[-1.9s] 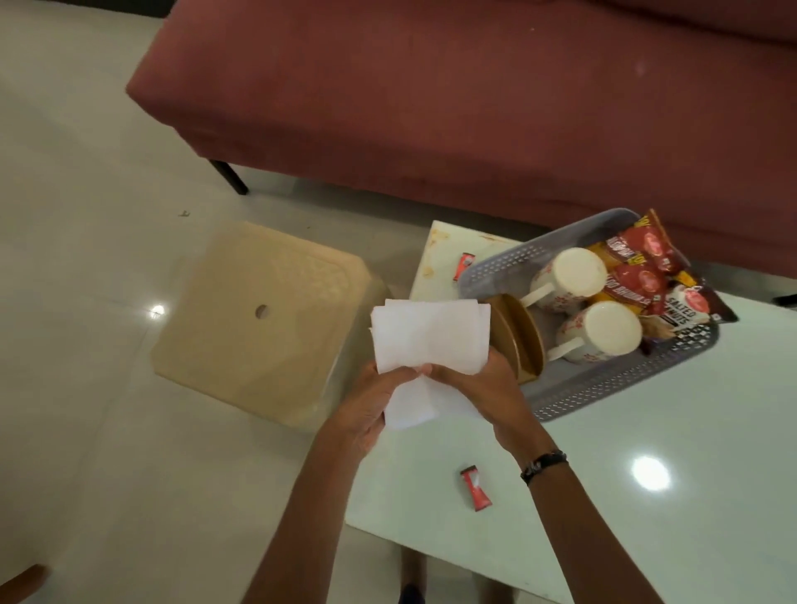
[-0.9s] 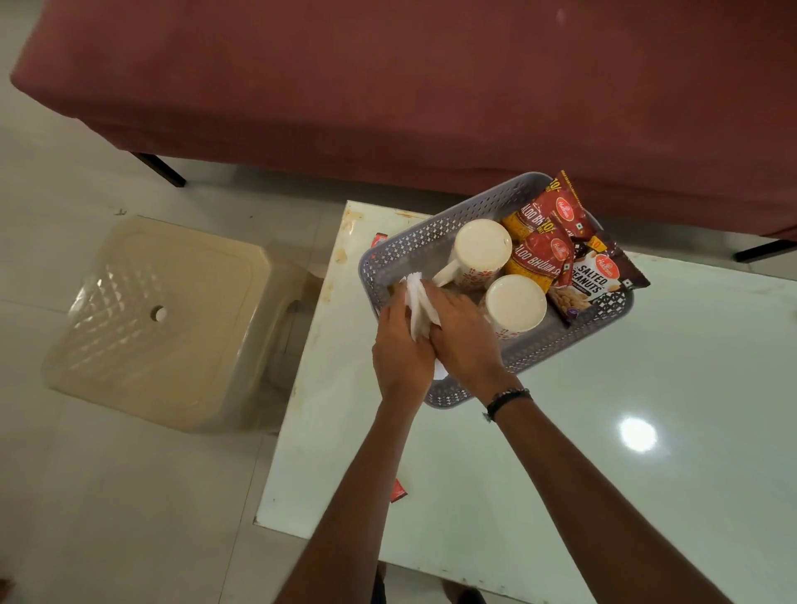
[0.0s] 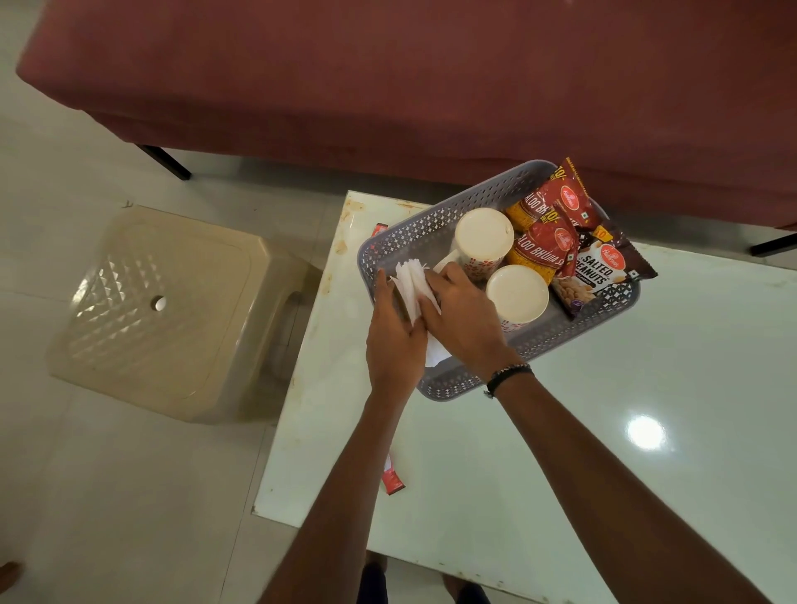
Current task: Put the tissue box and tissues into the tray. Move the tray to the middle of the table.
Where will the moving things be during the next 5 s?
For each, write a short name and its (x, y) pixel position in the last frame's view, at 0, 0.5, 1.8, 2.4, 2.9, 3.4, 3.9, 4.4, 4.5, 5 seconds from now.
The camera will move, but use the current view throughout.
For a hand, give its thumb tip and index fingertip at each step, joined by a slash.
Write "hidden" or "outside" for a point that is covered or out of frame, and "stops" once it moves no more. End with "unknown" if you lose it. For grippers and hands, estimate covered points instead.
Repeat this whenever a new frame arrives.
stack of white tissues: (418, 303) (419, 308) (454, 319) (590, 405) (582, 447) (568, 417) (567, 411) (574, 413) stops
grey plastic tray with mugs and snacks: (498, 280) (498, 280) (550, 296) (737, 425) (693, 466) (662, 431) (659, 428) (671, 430) stops
left hand: (429, 296)/(386, 265) (430, 305)/(395, 274) (416, 315)/(409, 315) (539, 372)/(524, 355) (539, 425)/(528, 409) (524, 400)/(515, 387) (521, 392)/(516, 378) (538, 400)/(521, 367) (594, 403)/(584, 366) outside
right hand: (424, 290)/(427, 268) (427, 300)/(426, 278) (702, 237)/(678, 254) outside outside outside outside outside outside outside

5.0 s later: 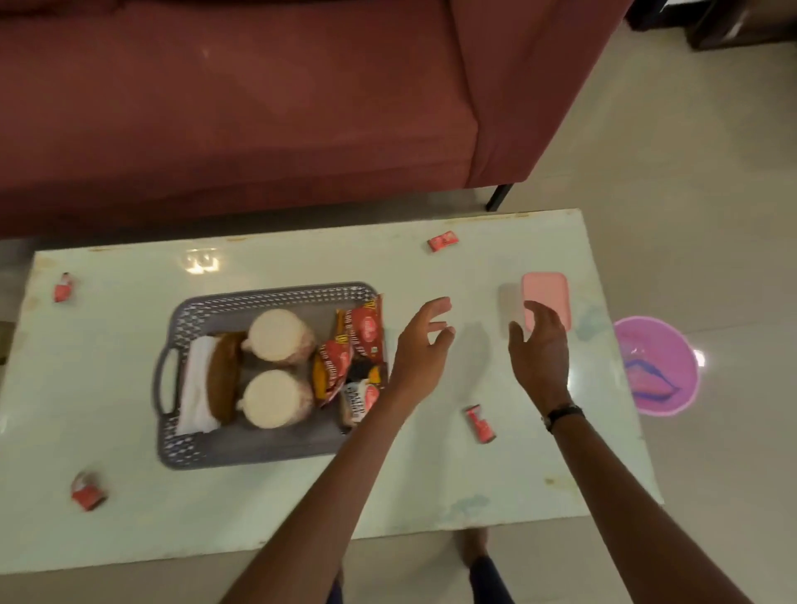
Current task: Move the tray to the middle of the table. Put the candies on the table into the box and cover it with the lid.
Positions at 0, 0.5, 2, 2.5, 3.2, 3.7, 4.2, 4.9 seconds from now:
pink lid: (545, 299) (536, 298) (534, 339) (529, 331) stops
red wrapped candy: (479, 423) (479, 423) (479, 423) (479, 423) (462, 350) (456, 335) (459, 345) (459, 345)
red wrapped candy: (442, 240) (442, 240) (442, 240) (442, 240) (442, 240) (445, 238) (450, 264) (465, 322)
left hand: (449, 328)/(452, 299) (515, 321)/(503, 309) (443, 328)/(435, 326) (425, 365)/(423, 367) (441, 375)/(445, 370) (438, 257)/(436, 240) (442, 272)/(437, 265) (457, 330)/(440, 336)
right hand: (517, 325)/(529, 305) (516, 313)/(550, 280) (548, 341)/(540, 334) (534, 379)/(547, 365) (463, 353)/(473, 351) (468, 331)/(470, 326) (490, 336)/(485, 327) (483, 342)/(476, 333)

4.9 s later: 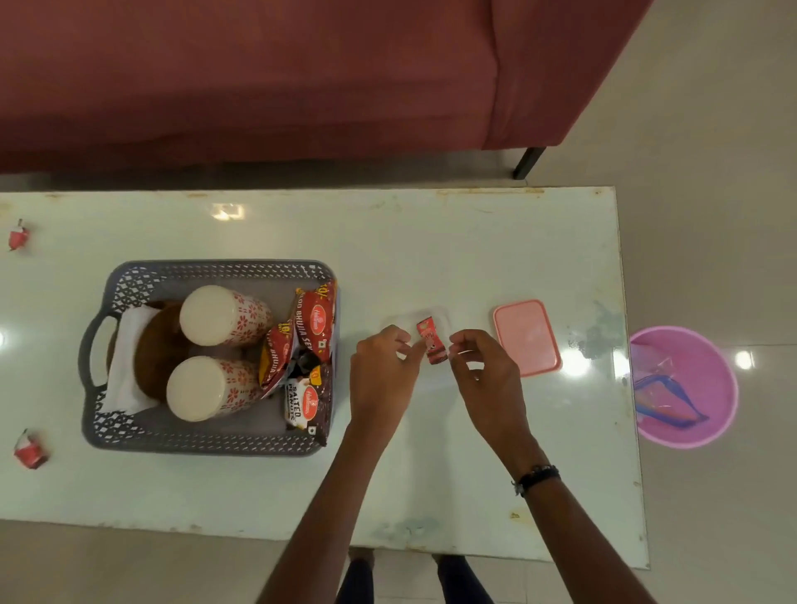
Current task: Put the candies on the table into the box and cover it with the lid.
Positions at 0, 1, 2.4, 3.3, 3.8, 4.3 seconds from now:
red wrapped candy: (30, 450) (13, 450) (20, 348) (367, 355) (418, 349) (418, 349)
red wrapped candy: (19, 235) (19, 235) (59, 327) (408, 350) (426, 340) (426, 340)
left hand: (428, 334)/(411, 337) outside (1, 352)/outside (369, 358)/(374, 333) (409, 357)/(397, 326) (404, 352)/(408, 302)
right hand: (457, 353)/(450, 341) outside (77, 362)/(54, 352) (401, 355)/(401, 345) (483, 348)/(486, 333) (492, 355)/(543, 326)

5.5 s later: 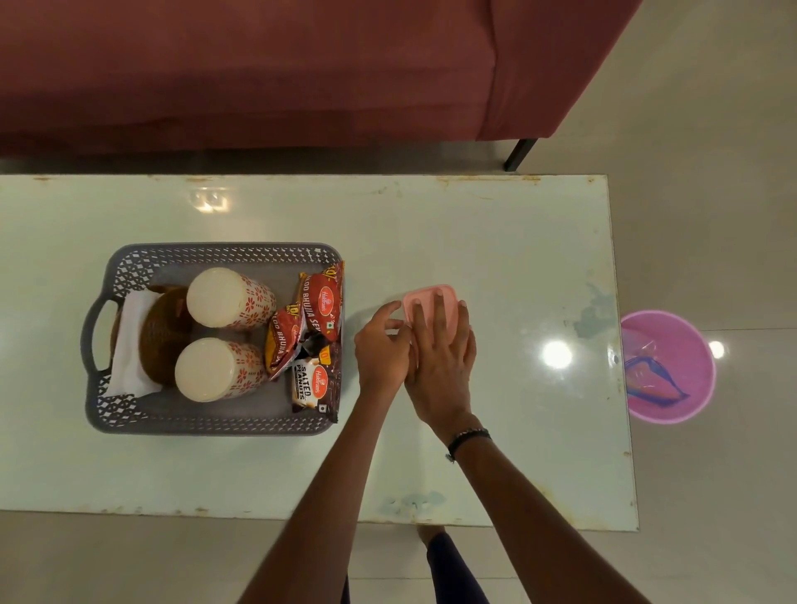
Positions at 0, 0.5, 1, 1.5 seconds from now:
right hand: (400, 348)/(421, 307) (398, 338)/(421, 299) (398, 343)/(420, 299) (453, 331)/(450, 291)

